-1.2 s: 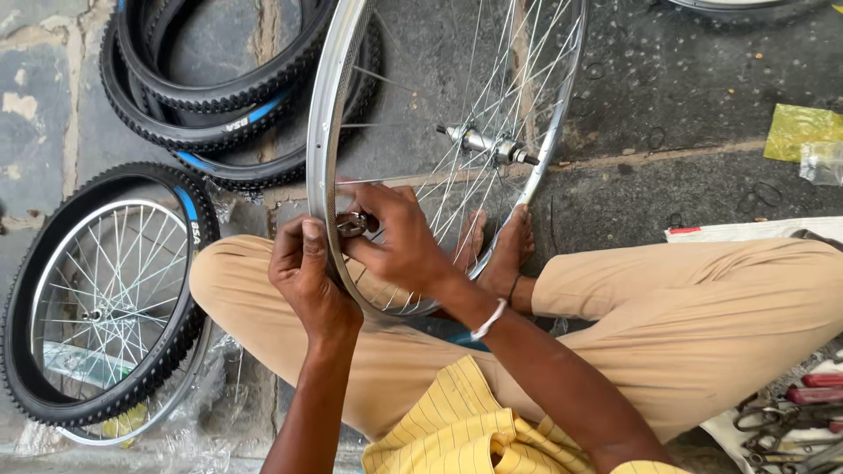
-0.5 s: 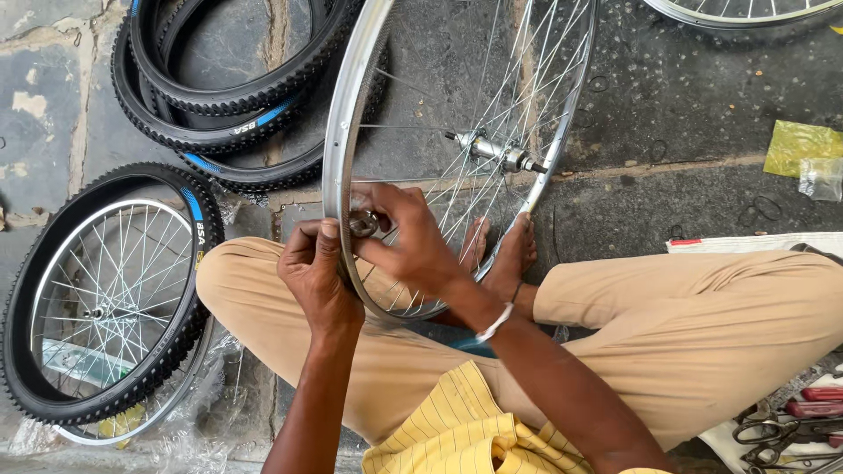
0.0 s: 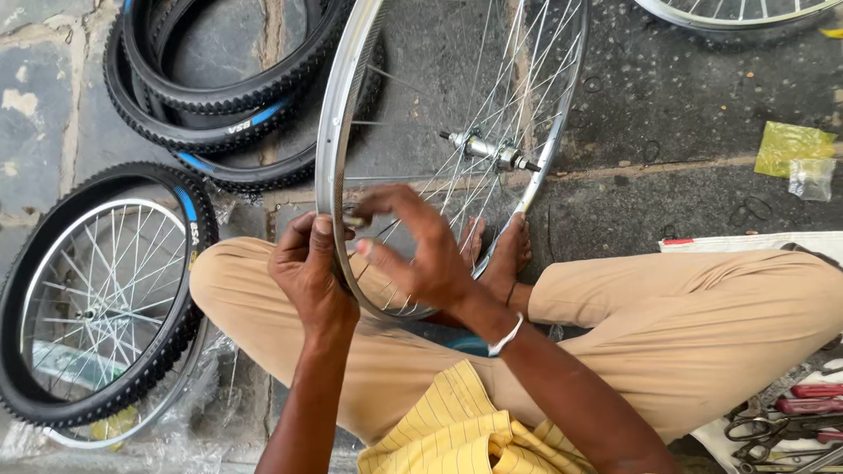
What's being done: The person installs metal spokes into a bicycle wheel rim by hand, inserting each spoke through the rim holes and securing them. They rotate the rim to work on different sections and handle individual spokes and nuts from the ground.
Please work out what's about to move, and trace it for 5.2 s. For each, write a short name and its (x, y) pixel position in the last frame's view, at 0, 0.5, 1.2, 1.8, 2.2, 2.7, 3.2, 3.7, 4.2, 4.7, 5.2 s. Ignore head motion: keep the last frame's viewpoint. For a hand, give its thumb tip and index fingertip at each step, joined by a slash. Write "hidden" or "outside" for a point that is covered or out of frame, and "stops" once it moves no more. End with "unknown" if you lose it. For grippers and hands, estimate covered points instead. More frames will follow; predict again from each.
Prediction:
silver spoked bicycle wheel: (453, 137) (464, 148) (467, 147) (466, 148) (464, 146) (462, 145) (461, 146) (465, 147) (461, 148) (461, 153) (455, 147)
round metal spoke wrench: (354, 221) (378, 233) (373, 243) (373, 241) (370, 238) (366, 242) (368, 232) (378, 231) (371, 223) (373, 224) (350, 223)
left hand: (321, 224)/(333, 220) (337, 225)/(359, 250) (334, 234)/(347, 238) (336, 235)/(351, 238) (334, 234)/(347, 236) (329, 236)/(348, 246) (333, 235)/(350, 236) (340, 235)/(355, 240) (334, 226)/(354, 219) (301, 215)/(344, 214) (315, 229)/(333, 238)
right hand: (363, 253)/(361, 215) (394, 247)/(396, 214) (370, 256)/(376, 208) (370, 254)/(373, 207) (375, 259)/(366, 208) (368, 262)/(360, 227) (371, 258)/(373, 236) (375, 244)/(367, 218) (365, 244)/(375, 232) (369, 240)/(380, 226) (366, 245)/(351, 204)

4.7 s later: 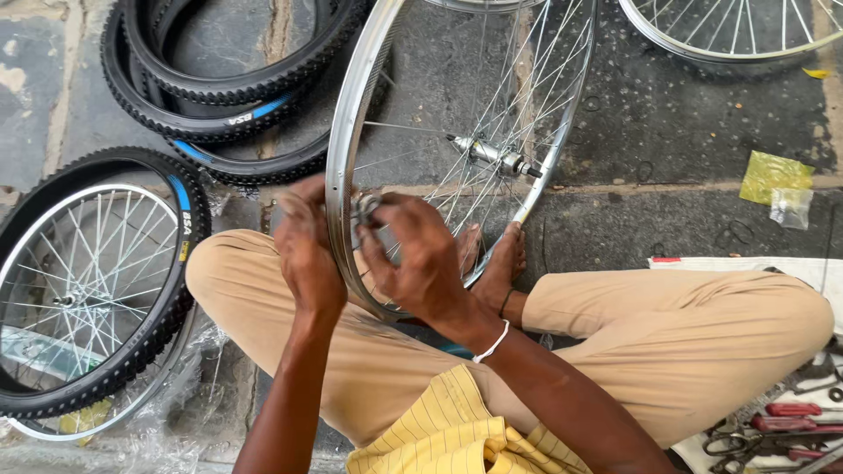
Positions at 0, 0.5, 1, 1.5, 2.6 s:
round metal spoke wrench: (369, 211) (345, 209) (342, 211) (338, 211) (350, 211)
left hand: (293, 199)/(338, 200) (308, 214)/(326, 224) (307, 214)/(323, 215) (303, 211)/(321, 218) (315, 208)/(327, 205)
right hand: (364, 227)/(376, 213) (361, 233)/(346, 189) (353, 225)/(344, 178) (350, 233)/(344, 191) (345, 219)/(342, 173)

